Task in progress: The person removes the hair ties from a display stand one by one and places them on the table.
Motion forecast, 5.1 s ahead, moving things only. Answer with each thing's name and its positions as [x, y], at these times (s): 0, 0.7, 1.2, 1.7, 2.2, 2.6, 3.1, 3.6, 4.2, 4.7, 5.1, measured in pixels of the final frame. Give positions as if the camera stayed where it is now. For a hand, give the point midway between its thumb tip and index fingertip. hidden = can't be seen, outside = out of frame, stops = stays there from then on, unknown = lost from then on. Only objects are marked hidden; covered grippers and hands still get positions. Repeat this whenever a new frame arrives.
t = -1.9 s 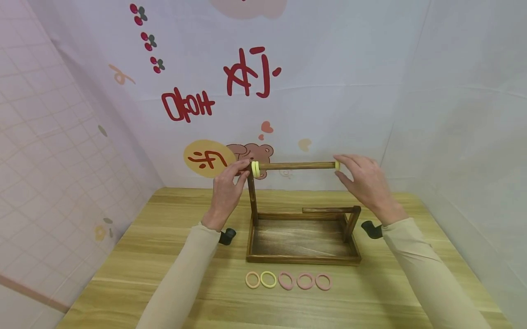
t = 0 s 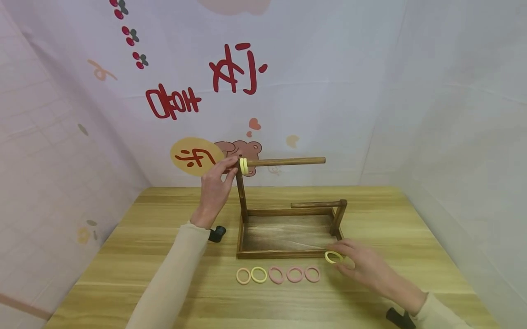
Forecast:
yellow hair tie: [333, 258] [332, 271] [331, 273] stops
right hand: [332, 258] [331, 273] [330, 272] [309, 229] [275, 197] [259, 176] [244, 167] [243, 167] [243, 166] [244, 166] [247, 165]

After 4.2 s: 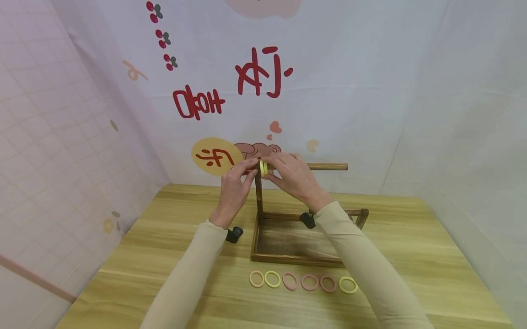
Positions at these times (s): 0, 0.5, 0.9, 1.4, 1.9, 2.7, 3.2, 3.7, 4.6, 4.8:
yellow hair tie: [266, 168] [266, 168] [269, 167] [272, 167] [276, 167] [280, 166] [283, 167] [285, 167] [291, 167] [293, 167]
right hand: [264, 168] [265, 168] [268, 167] [271, 167] [275, 167] [280, 168] [283, 167] [285, 167] [291, 168] [293, 168]

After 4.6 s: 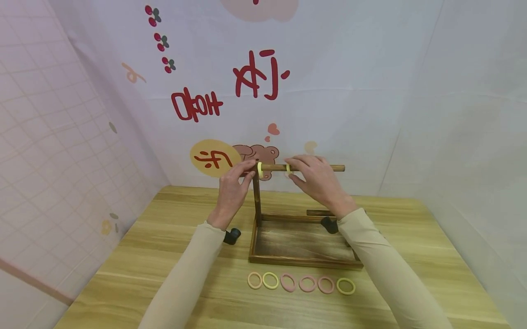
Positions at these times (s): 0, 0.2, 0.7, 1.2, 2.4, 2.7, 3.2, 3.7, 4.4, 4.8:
yellow hair tie: [288, 168] [290, 168] [295, 168] [299, 168] [306, 168] [306, 168] [310, 168] [314, 168] [320, 168] [322, 169]
right hand: [288, 169] [290, 170] [295, 169] [299, 169] [306, 168] [307, 168] [311, 168] [314, 168] [320, 168] [323, 169]

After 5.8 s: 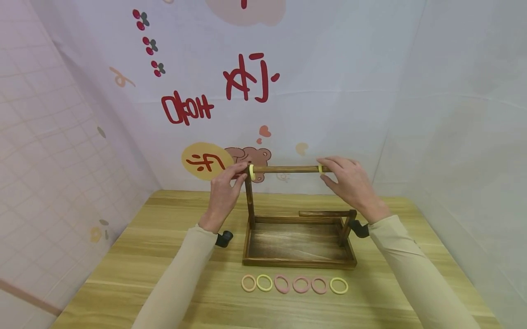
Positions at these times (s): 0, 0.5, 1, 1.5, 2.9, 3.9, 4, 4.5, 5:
yellow hair tie: [320, 169] [324, 169] [329, 169] [334, 168] [355, 189] [357, 232] [356, 237] [356, 255] [359, 274]
right hand: [321, 169] [325, 168] [330, 168] [335, 168] [356, 191] [357, 234] [357, 239] [356, 260] [357, 277]

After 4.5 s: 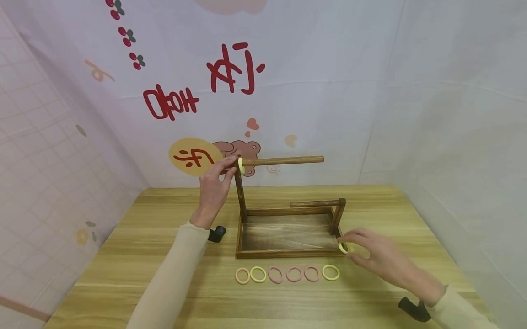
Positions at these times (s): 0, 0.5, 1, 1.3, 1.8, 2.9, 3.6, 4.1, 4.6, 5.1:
yellow hair tie: [345, 247] [348, 264] [349, 268] [349, 270] [344, 272] stops
right hand: [345, 251] [347, 267] [347, 269] [347, 267] [326, 231] [278, 182] [258, 173] [247, 171] [241, 169] [240, 167]

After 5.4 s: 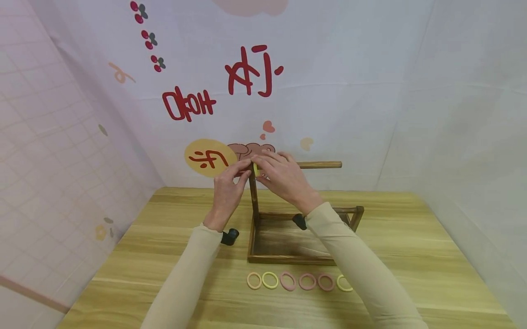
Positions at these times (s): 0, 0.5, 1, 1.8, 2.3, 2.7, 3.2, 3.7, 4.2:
yellow hair tie: [255, 169] [255, 169] [257, 169] [261, 168] [266, 168] [270, 167] [275, 166] [280, 166] [282, 166]
right hand: [255, 170] [255, 169] [256, 168] [261, 168] [266, 167] [269, 167] [274, 166] [279, 165] [282, 165]

